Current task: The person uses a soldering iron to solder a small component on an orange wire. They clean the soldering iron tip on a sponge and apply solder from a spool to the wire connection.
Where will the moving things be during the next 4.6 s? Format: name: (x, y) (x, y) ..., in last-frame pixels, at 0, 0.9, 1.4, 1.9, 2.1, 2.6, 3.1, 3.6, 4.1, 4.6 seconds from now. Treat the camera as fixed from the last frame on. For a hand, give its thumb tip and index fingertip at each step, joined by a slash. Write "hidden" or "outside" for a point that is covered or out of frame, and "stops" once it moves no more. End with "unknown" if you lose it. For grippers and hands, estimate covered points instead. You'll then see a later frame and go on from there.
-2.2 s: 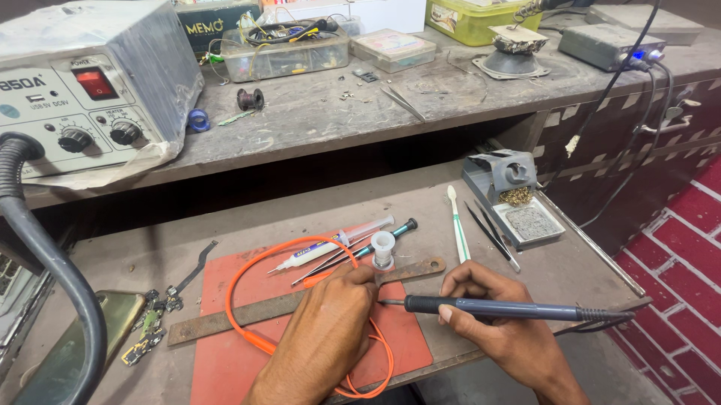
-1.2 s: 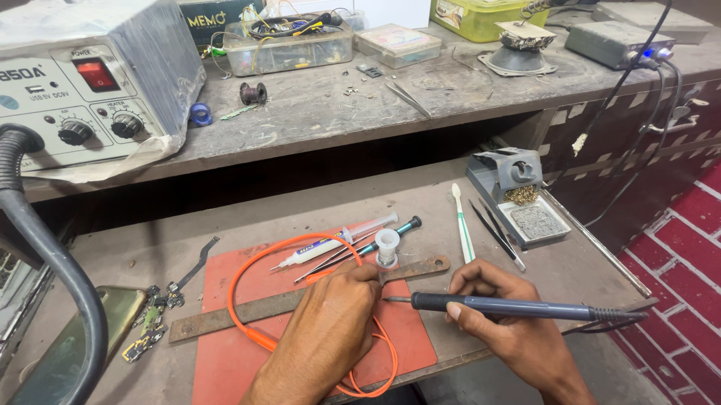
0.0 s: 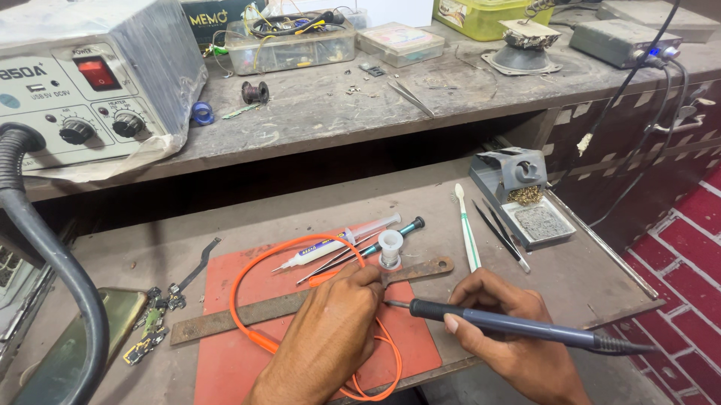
blue-grey soldering iron: (507, 324) (506, 328) (508, 332) (507, 340) (503, 343) (498, 350) (497, 357) (500, 358) (499, 357) (516, 343)
right hand: (449, 323)/(456, 309) (447, 324)/(456, 310) (450, 324)/(460, 313) (452, 330)/(462, 317) (450, 330)/(457, 313) (447, 334)/(456, 320) (447, 342)/(457, 326) (451, 343)/(456, 323) (448, 340)/(457, 323) (464, 324)/(474, 318)

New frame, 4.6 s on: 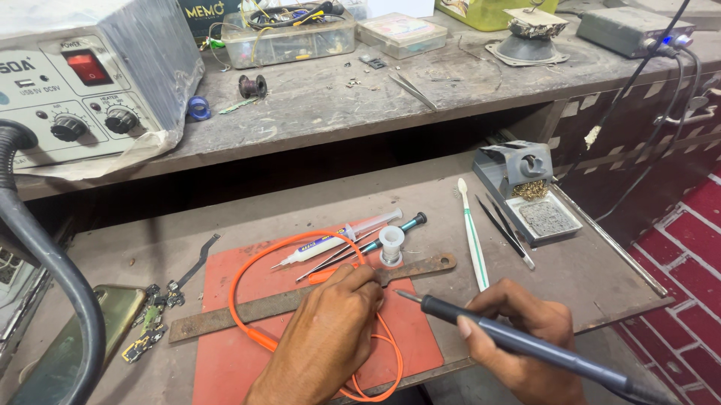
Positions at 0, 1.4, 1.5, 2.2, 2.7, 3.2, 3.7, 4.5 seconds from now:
blue-grey soldering iron: (520, 342) (528, 304) (526, 303) (517, 293) stops
left hand: (371, 310)/(380, 299) (368, 283)/(369, 276) (366, 280)/(368, 272) (361, 274)/(365, 267) stops
right hand: (467, 322)/(477, 315) (485, 276)/(475, 298) (484, 276)/(475, 297) (476, 263)/(466, 287) (477, 266)/(464, 288) (472, 264)/(462, 287) stops

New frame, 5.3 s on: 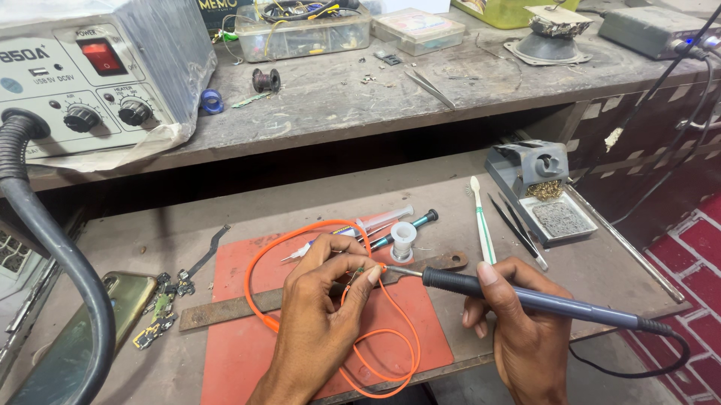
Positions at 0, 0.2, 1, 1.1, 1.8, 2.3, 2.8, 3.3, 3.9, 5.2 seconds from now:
blue-grey soldering iron: (530, 298) (529, 300) (529, 298) (529, 297) (503, 282) (421, 271) (415, 269) (418, 272) (408, 273) (396, 286)
orange neckband earphones: (313, 225) (313, 226) (312, 224) (312, 225) (314, 226) (343, 301) (347, 305) (345, 292) (349, 291) (344, 297)
left hand: (375, 275)/(376, 273) (375, 273)/(376, 272) (373, 271)/(376, 269) (372, 270)/(375, 268) (363, 267)/(366, 266) (358, 262)/(363, 265) (362, 263)/(370, 259) (311, 252)/(340, 248) (342, 283)/(343, 262) (339, 286)/(335, 261)
right hand: (489, 269)/(475, 293) (488, 271)/(476, 293) (487, 270)/(474, 292) (488, 270)/(475, 292) (475, 251)/(456, 229) (370, 267)/(377, 232) (362, 267)/(373, 226) (365, 266)/(374, 229) (364, 264)/(369, 230) (357, 278)/(355, 257)

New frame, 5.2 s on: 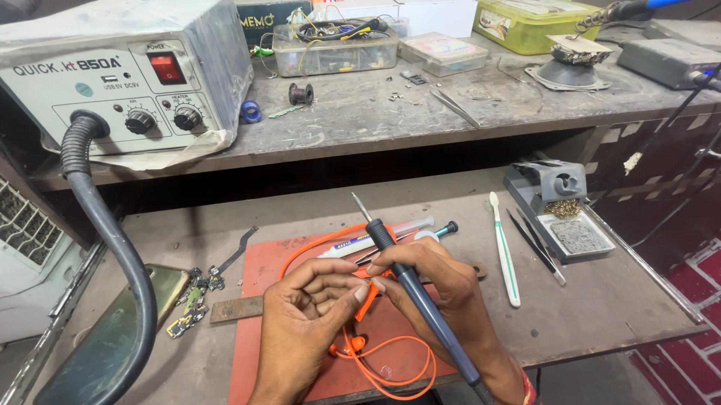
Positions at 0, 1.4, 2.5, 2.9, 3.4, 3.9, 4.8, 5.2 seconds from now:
orange neckband earphones: (366, 301) (359, 307) (359, 311) stops

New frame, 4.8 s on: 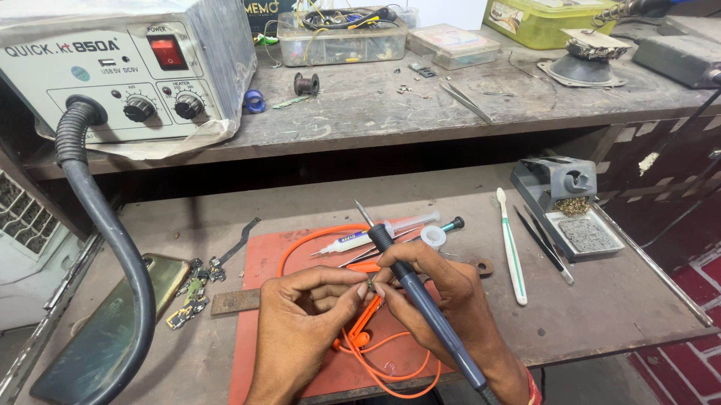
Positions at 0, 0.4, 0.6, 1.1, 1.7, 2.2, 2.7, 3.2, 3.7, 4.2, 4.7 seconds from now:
blue-grey soldering iron: (420, 297) (419, 297) (420, 297) (420, 297) (420, 297) (437, 288) (418, 299) (419, 294) (421, 295) (424, 291) (427, 292)
orange neckband earphones: (365, 316) (365, 315) (364, 315) (365, 315) (364, 315) (364, 312) (358, 307) (353, 305) (357, 309) stops
left hand: (362, 289)/(365, 277) (361, 288)/(365, 277) (360, 288)/(366, 274) (360, 289)/(366, 277) (359, 287)/(352, 272) (353, 283)/(324, 276) (346, 279)/(330, 265) (347, 279)/(346, 265) (350, 280)/(353, 268) (356, 287)/(358, 272) (366, 315)/(347, 289)
right hand: (380, 291)/(385, 260) (379, 288)/(384, 259) (377, 287)/(384, 261) (378, 288)/(385, 261) (378, 289)/(383, 261) (396, 264)/(400, 244) (376, 304)/(375, 273) (379, 297)/(378, 268) (376, 293)/(380, 272) (382, 285)/(386, 264) (384, 279)/(390, 262)

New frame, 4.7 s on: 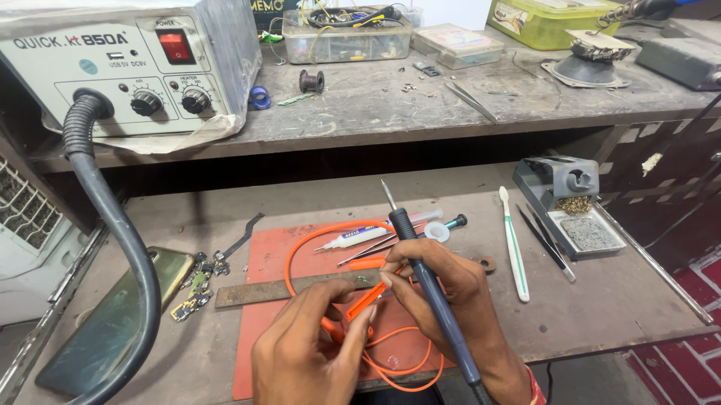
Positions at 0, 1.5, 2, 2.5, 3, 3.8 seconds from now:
blue-grey soldering iron: (430, 289) (438, 289) (438, 290) (439, 288) (440, 290) (450, 287)
orange neckband earphones: (364, 301) (355, 296) (361, 297) (352, 301) (353, 304) (345, 306)
left hand: (369, 312)/(351, 286) (374, 285)/(373, 250) (382, 284)/(378, 251) (380, 281)/(374, 253) (381, 283)/(375, 253) (373, 283)/(372, 247)
right hand: (387, 277)/(394, 259) (393, 277)/(398, 256) (390, 279)/(397, 259) (386, 281)/(397, 253) (390, 279)/(400, 256) (404, 266)/(413, 249)

